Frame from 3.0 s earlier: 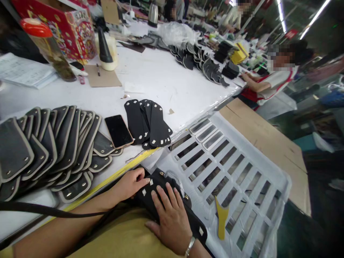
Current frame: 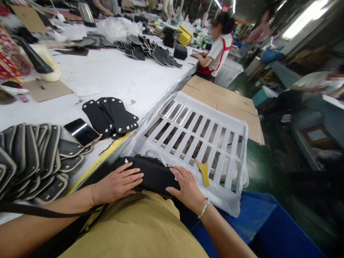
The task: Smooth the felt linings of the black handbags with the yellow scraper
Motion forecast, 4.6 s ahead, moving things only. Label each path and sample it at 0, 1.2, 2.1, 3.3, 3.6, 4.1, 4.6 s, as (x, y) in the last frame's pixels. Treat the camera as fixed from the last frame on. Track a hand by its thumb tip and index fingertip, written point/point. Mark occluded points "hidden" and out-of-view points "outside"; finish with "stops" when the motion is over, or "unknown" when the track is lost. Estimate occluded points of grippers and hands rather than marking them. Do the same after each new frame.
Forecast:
black handbag: (150, 177) (142, 177) (148, 179) (148, 181) (146, 181) (147, 181) (153, 183)
left hand: (132, 188)/(143, 183) (129, 162)/(131, 158) (122, 162)/(128, 157) (129, 189)/(136, 173) (128, 196)/(135, 179) (124, 166)/(125, 159) (137, 186)/(140, 158)
right hand: (170, 186)/(171, 169) (145, 165)/(144, 161) (178, 185)/(176, 176) (167, 198)/(169, 182) (165, 207)/(163, 190) (180, 185)/(178, 175) (181, 183)/(169, 182)

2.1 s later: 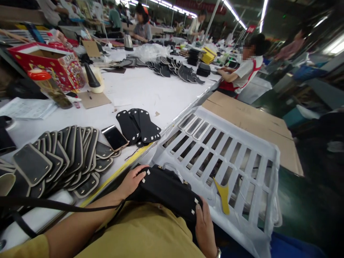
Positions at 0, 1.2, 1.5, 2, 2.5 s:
left hand: (146, 172)/(150, 167) (150, 200)/(157, 185) (148, 207)/(156, 192) (147, 176)/(147, 169) (158, 199)/(162, 171)
right hand: (197, 207)/(195, 196) (187, 220)/(189, 202) (183, 229)/(183, 210) (201, 208)/(198, 196) (201, 205)/(187, 201)

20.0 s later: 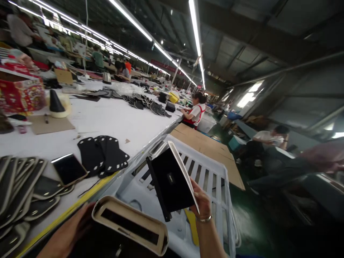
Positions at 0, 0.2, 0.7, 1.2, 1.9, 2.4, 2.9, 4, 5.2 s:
black handbag: hidden (120, 241) (120, 241) (120, 241) outside outside (107, 257) (108, 254) (121, 243)
black lining insert with white-rimmed base: (172, 180) (154, 194) (142, 203) (141, 214) (134, 219) (120, 221) (119, 218) (119, 230) (124, 225)
right hand: (195, 193)/(188, 176) (182, 204)/(170, 183) (159, 218)/(164, 182) (157, 225)/(155, 216) (154, 228)/(153, 206) (146, 235)/(136, 210) (144, 225)/(130, 210) outside/(127, 234) (136, 253)/(128, 227)

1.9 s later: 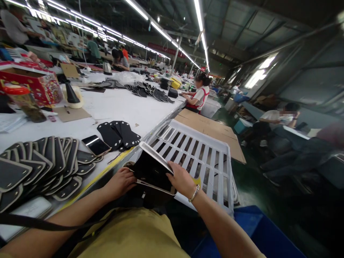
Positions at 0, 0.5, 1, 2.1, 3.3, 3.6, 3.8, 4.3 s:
black handbag: (149, 195) (140, 192) (140, 190) (140, 189) (146, 186) stops
black lining insert with white-rimmed base: (154, 170) (144, 172) (143, 171) (143, 180) (147, 177) stops
left hand: (137, 183)/(137, 183) (130, 184)/(133, 184) (129, 186)/(133, 183) (130, 187)/(134, 185) (137, 188)/(142, 178) (138, 196)/(148, 181) (138, 196)/(147, 182) (154, 202)/(160, 189)
right hand: (168, 174)/(166, 162) (163, 180)/(155, 165) (161, 175)/(150, 165) (158, 198)/(149, 182) (157, 192)/(149, 179) (158, 192)/(151, 177) (167, 184)/(165, 173) (172, 184)/(169, 179)

